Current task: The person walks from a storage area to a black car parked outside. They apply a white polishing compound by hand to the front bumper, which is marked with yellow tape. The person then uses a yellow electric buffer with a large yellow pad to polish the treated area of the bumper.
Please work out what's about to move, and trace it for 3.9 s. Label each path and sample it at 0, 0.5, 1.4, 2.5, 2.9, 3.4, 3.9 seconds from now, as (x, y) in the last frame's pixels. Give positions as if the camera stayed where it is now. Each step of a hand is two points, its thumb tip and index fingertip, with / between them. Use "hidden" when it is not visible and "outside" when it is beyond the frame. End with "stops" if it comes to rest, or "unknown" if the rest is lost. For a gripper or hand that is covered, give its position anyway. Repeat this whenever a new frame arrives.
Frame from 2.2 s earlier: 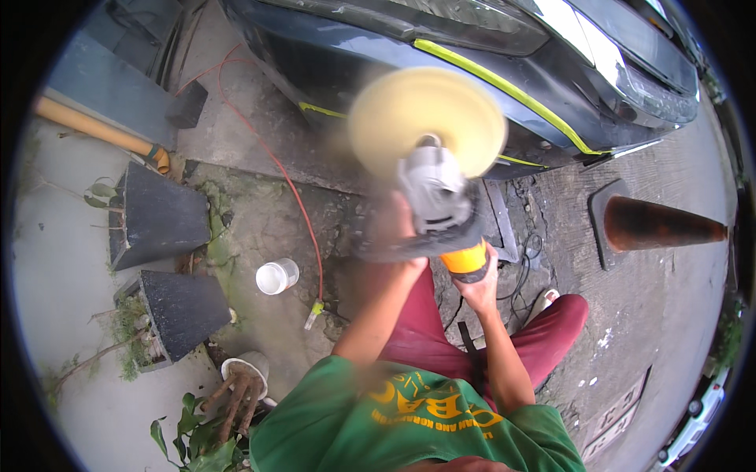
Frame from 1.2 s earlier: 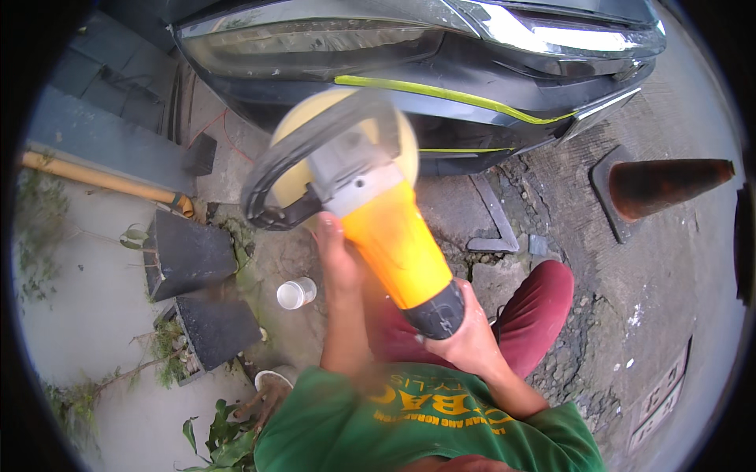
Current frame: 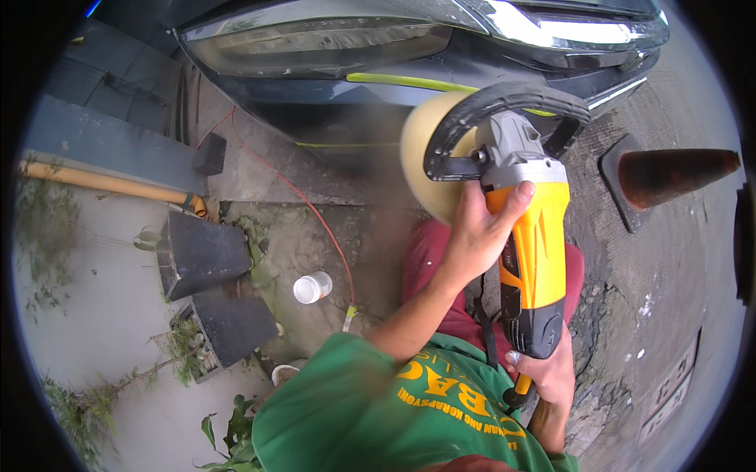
yellow electric buffer with wool pad: (522, 206) (354, 168) (423, 172) (426, 142) (554, 197) (467, 157) (382, 140)
left hand: (533, 188)/(498, 152) (285, 155)/(334, 135) (374, 155)/(390, 140) (377, 133)/(393, 114) (543, 212)/(528, 183) (434, 154)/(444, 128) (321, 128)/(348, 102)
right hand: (507, 359)/(524, 314) (415, 329)/(434, 261) (468, 340)/(486, 270) (524, 279)/(507, 216) (600, 308)/(594, 251) (549, 287)/(533, 223) (492, 262)/(474, 200)

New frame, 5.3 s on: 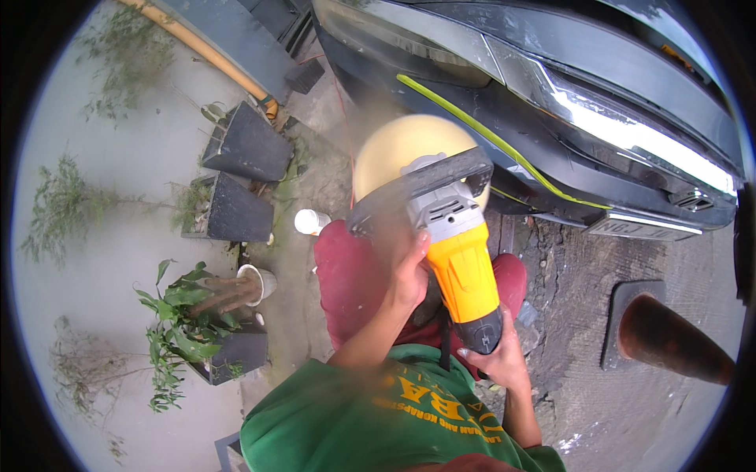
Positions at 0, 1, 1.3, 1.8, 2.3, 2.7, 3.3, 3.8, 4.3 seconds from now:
yellow electric buffer with wool pad: (451, 234) (265, 219) (231, 245) (250, 203) (291, 160) (304, 154) (291, 168) (286, 171) (294, 175)
white tub of polishing compound: (311, 222) (311, 222) (311, 222) (321, 229) (359, 183) (412, 222) (359, 132) (355, 138) (362, 134)
left hand: (417, 234)/(425, 207) (230, 220)/(248, 201) (203, 248)/(219, 228) (221, 198)/(242, 184) (268, 155)/(288, 144) (283, 150)/(306, 138) (271, 167)/(291, 154) (266, 169)/(285, 156) (270, 174)/(288, 164)
right hand: (460, 350)/(487, 299) (368, 221)/(370, 198) (315, 241)/(302, 215) (318, 235)/(312, 226) (351, 202)/(360, 167) (406, 232)/(426, 195) (359, 142)/(362, 116) (358, 150)/(358, 122) (358, 142)/(374, 136)

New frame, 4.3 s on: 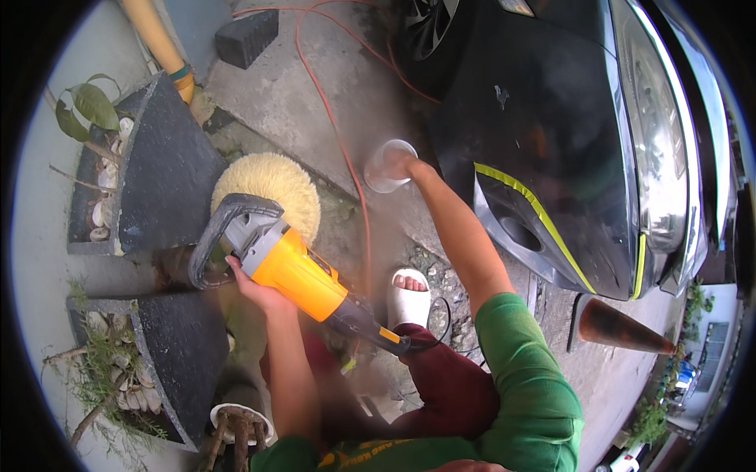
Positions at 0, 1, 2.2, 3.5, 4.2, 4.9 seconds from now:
yellow electric buffer with wool pad: (280, 257) (270, 262) (265, 267) (263, 270) (273, 243) (169, 272)
left hand: (226, 261)/(255, 230) (219, 263)/(245, 233) (211, 267)/(231, 241) (209, 270)/(236, 240) (211, 241)/(243, 209) unknown

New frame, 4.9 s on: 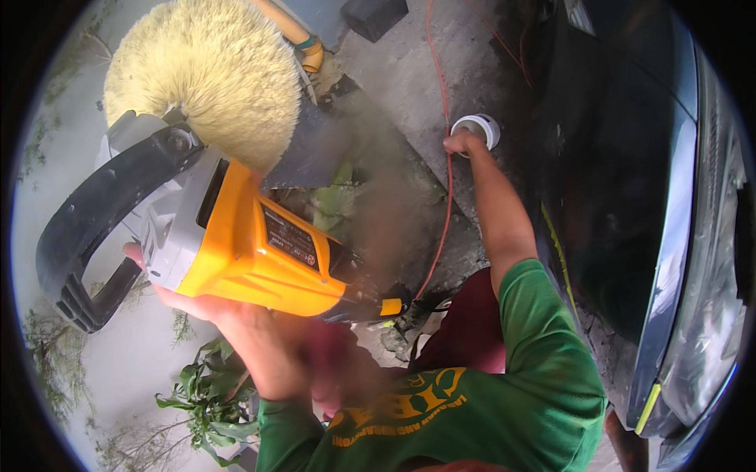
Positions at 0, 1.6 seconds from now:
yellow electric buffer with wool pad: (224, 224) (397, 115)
left hand: (140, 248)/(172, 174) (341, 77)/(386, 70)

